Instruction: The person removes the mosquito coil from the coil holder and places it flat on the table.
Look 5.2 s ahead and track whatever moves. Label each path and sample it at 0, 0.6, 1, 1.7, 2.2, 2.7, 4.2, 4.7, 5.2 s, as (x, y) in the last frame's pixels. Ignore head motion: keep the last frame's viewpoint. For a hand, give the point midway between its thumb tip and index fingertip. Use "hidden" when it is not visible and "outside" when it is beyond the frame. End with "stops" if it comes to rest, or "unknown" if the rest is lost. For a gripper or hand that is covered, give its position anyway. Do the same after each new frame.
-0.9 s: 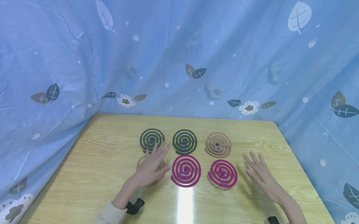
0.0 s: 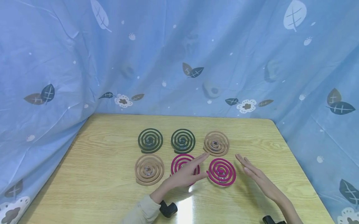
magenta mosquito coil: (222, 172) (222, 172) (222, 172) (222, 173) (224, 171) (228, 172) (243, 175) (247, 176) (249, 177)
left hand: (210, 164) (216, 168) (214, 168) (214, 168) (215, 166) (219, 168) (234, 174) (238, 176) (240, 178)
right hand: (243, 163) (241, 169) (236, 175) (235, 175) (237, 173) (243, 174) (257, 176) (262, 179) (264, 179)

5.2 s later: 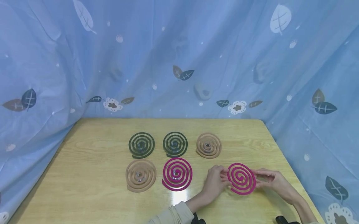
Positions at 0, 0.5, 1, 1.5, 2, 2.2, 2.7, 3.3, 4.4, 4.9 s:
left hand: (232, 180) (233, 180) (234, 182) (236, 183) (233, 180) (232, 180) (231, 180) (230, 180) (223, 156) (213, 143)
right hand: (255, 180) (256, 179) (255, 179) (257, 180) (255, 178) (253, 176) (253, 176) (250, 177) (240, 157) (229, 149)

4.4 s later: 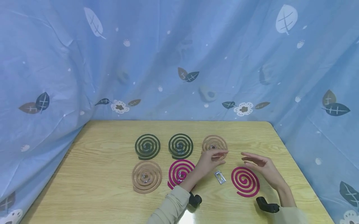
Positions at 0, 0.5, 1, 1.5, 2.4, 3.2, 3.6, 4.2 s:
left hand: (229, 158) (219, 145) (213, 143) (208, 143) stops
right hand: (247, 160) (235, 151) (231, 147) (230, 148) (229, 148) (230, 147) stops

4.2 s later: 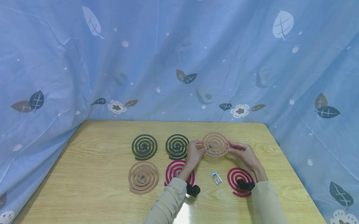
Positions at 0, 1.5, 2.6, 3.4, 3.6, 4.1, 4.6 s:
tan mosquito coil: (215, 146) (226, 147) (230, 150) stops
left hand: (206, 146) (217, 149) (221, 151) stops
right hand: (230, 147) (240, 150) (245, 153) stops

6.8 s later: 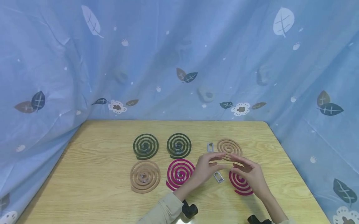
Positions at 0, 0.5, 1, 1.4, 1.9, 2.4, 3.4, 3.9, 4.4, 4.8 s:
magenta mosquito coil: (181, 175) (181, 175) (181, 175) (181, 175) (181, 175) (181, 176) (182, 177) (186, 179) (189, 181) (193, 183)
left hand: (227, 160) (205, 170) (176, 168) (170, 172) (171, 172) (172, 173) (171, 175) (174, 178) (177, 180) (181, 183)
right hand: (234, 164) (222, 176) (210, 181) (204, 182) (198, 179) (195, 178) (197, 174) (202, 177) (206, 181) (210, 183)

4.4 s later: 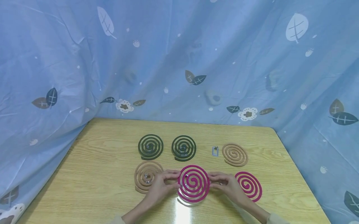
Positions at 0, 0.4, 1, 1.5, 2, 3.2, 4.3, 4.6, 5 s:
magenta mosquito coil: (194, 184) (198, 186) (201, 190) (203, 192) (203, 190) (203, 186) stops
left hand: (182, 182) (186, 185) (190, 190) (192, 192) (192, 190) (193, 188) stops
right hand: (211, 184) (214, 187) (218, 191) (219, 193) (218, 191) stops

